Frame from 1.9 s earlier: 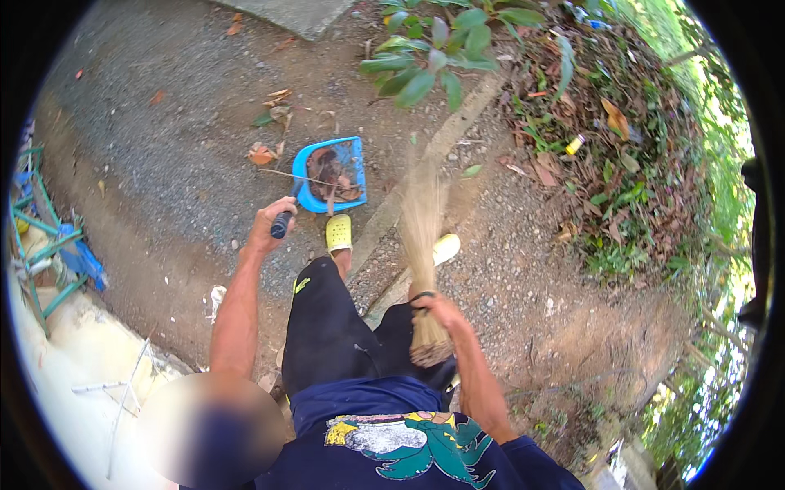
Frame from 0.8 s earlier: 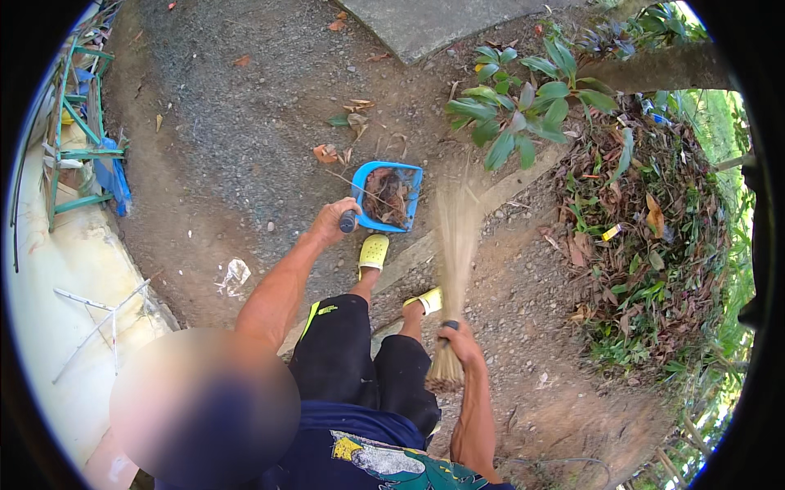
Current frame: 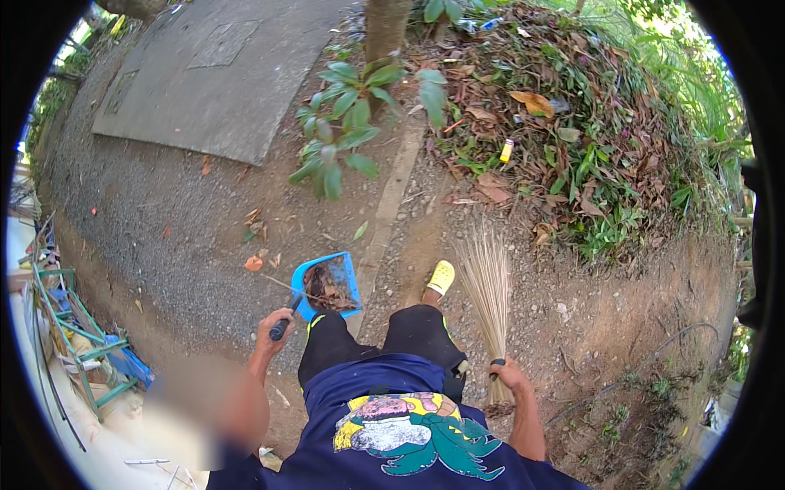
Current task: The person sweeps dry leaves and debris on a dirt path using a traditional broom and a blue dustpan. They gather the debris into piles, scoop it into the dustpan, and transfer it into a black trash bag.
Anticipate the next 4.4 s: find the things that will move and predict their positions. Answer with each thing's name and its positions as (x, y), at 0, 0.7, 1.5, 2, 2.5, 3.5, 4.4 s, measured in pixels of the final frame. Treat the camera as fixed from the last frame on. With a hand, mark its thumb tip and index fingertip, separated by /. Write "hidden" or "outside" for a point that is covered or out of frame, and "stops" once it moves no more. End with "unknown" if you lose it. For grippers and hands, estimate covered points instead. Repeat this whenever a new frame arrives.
blue dustpan with long black handle: (325, 288) (603, 141) (301, 296) (233, 313) (224, 311) (252, 330) (286, 345)
straw stick broom: (492, 318) (526, 317) (442, 247) (266, 211) (254, 273) (289, 220) (349, 261)
left hand: (293, 325)/(290, 317) (641, 72)/(632, 69) (304, 327)/(297, 329) (238, 342)/(234, 344) (234, 330)/(229, 330) (267, 383)/(261, 385) (296, 374)/(291, 374)
right hand: (488, 368)/(490, 366) (525, 363)/(521, 362) (501, 275)/(494, 262) (301, 231)/(302, 221) (281, 287)/(285, 266) (330, 236)/(334, 220) (379, 292)/(387, 283)

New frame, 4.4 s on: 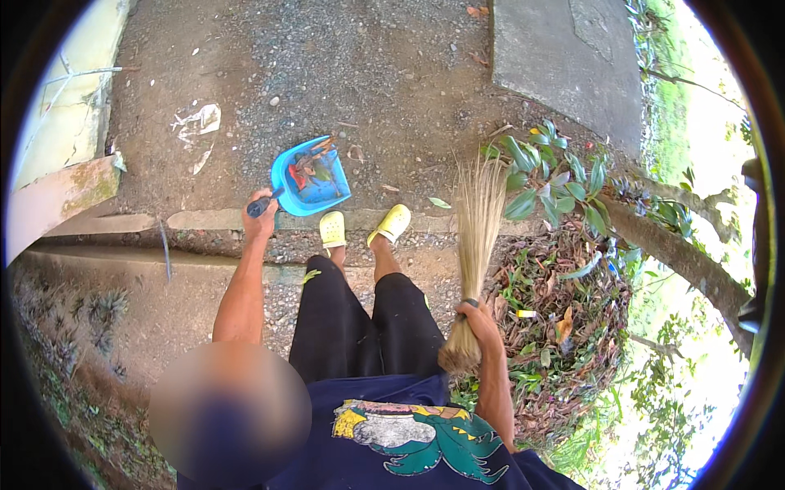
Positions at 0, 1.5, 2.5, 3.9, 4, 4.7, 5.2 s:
blue dustpan with long black handle: (309, 176) (374, 160) (586, 41) (586, 53) (586, 53) (590, 53) (581, 50)
straw stick broom: (475, 260) (550, 222) (622, 120) (632, 124) (636, 130) (644, 142) (616, 102)
left hand: (274, 203)/(270, 196) (282, 159)/(277, 153) (560, 7)/(553, 5) (572, 27)/(570, 24) (571, 27)/(570, 24) (575, 29)/(573, 25) (566, 24)/(562, 19)
right hand: (459, 307)/(462, 304) (505, 289)/(504, 280) (617, 155)/(609, 155) (644, 140)/(631, 143) (648, 146)/(634, 149) (656, 167)/(645, 168) (628, 132)/(622, 134)

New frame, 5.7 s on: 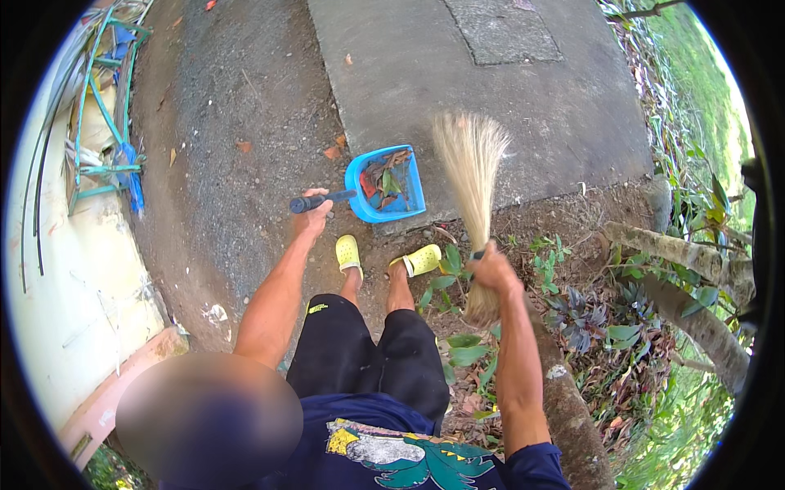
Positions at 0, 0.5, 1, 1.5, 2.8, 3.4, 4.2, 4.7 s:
blue dustpan with long black handle: (384, 185) (371, 191) (351, 199) (278, 237) (190, 244) (157, 211) (167, 181) (146, 172)
straw stick broom: (476, 214) (497, 265) (408, 298) (360, 330) (322, 362) (195, 200) (195, 137) (176, 175)
left hand: (327, 205)/(323, 197) (326, 203)/(320, 197) (319, 207)/(314, 200) (220, 257)/(217, 249) (148, 287)/(148, 286) (126, 250)/(127, 247) (116, 233)/(117, 231) (105, 244)/(106, 243)
right hand: (473, 269)/(487, 255) (485, 346)/(504, 318) (403, 382)/(425, 357) (354, 384)/(364, 379) (309, 392)/(311, 392) (195, 251)/(200, 252) (180, 172)/(190, 174) (175, 194)/(184, 199)

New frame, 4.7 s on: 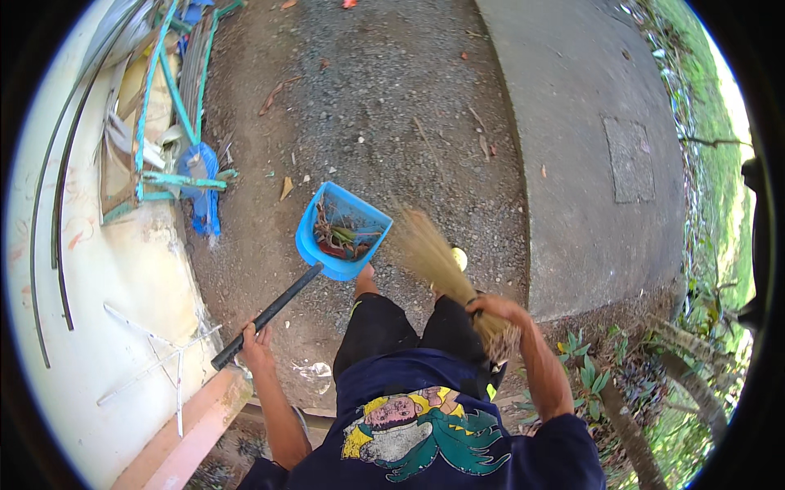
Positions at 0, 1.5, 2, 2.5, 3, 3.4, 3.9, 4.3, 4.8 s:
blue dustpan with long black handle: (341, 233) (237, 178) (231, 112) (240, 59) (260, 5) outside outside outside outside
straw stick broom: (448, 276) (246, 103) (281, 43) outside outside outside outside outside outside
left hand: (253, 325)/(249, 322) (186, 270)/(184, 271) (163, 187)/(163, 188) (173, 110)/(171, 112) (192, 38)/(191, 39) (211, 0)/(210, 1) outside outside outside
right hand: (472, 309)/(473, 313) (265, 104)/(265, 113) (294, 50)/(293, 60) (284, 6)/(284, 12) outside outside outside outside outside

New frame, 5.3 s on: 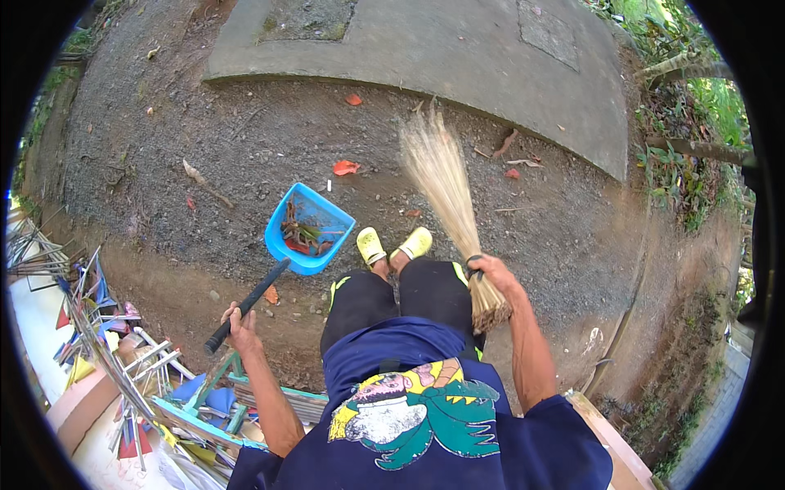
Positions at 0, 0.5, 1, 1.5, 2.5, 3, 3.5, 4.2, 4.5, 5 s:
blue dustpan with long black handle: (308, 230) (290, 235) (290, 253) (301, 244) (353, 179) (327, 186) (309, 156) (297, 156) (309, 150) (334, 134)
straw stick broom: (456, 218) (468, 241) (369, 208) (357, 153) (459, 179) (410, 135) (389, 119) (404, 110) (419, 124) (464, 153)
left hand: (233, 310)/(230, 308) (217, 343)/(212, 340) (228, 364)/(223, 362) (234, 347)/(229, 344) (233, 293)/(225, 285) (240, 302)/(234, 300) (204, 250)/(199, 247) (188, 251)/(183, 247) (192, 233)/(188, 229) (200, 190)/(197, 185)
right hand: (468, 263)/(464, 261) (487, 278)/(486, 281) (395, 234)/(393, 237) (384, 183)/(381, 188) (482, 209)/(476, 213) (438, 163)/(431, 168) (419, 143)/(411, 153) (416, 129)/(407, 139) (430, 150)/(420, 160) (473, 186)/(463, 193)

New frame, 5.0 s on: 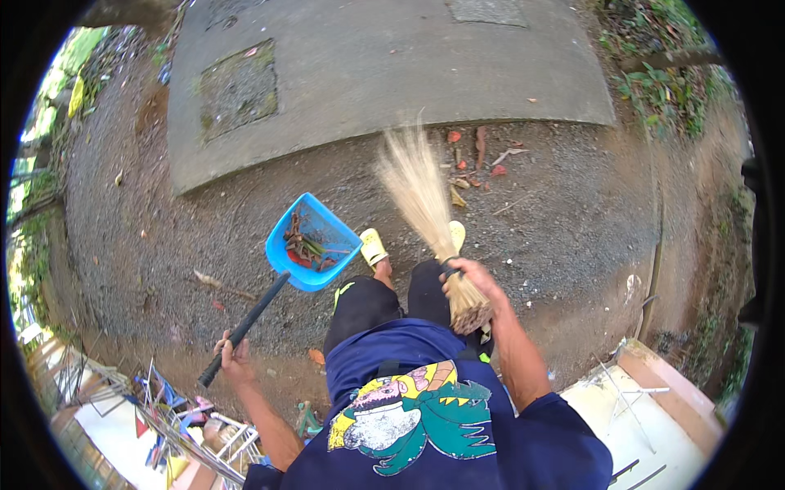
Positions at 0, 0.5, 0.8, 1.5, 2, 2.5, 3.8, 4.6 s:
blue dustpan with long black handle: (310, 244) (372, 216) (425, 193) (462, 174) (464, 173) (450, 174) (436, 176) (421, 181)
straw stick broom: (433, 227) (513, 223) (574, 208) (522, 230) (541, 236) (545, 238) (519, 218) (502, 215)
left hand: (226, 344)/(222, 340) (294, 267)/(286, 261) (372, 214)/(364, 208) (439, 193)/(430, 187) (436, 191)/(432, 187) (423, 194)/(418, 187) (412, 204)/(406, 196) (404, 212)/(397, 205)
right hand: (450, 261)/(444, 266) (538, 272)/(529, 277) (585, 256)/(580, 256) (544, 284)/(546, 262) (535, 272)/(537, 268) (556, 302)/(557, 291) (519, 272)/(523, 264) (532, 269)/(533, 250)

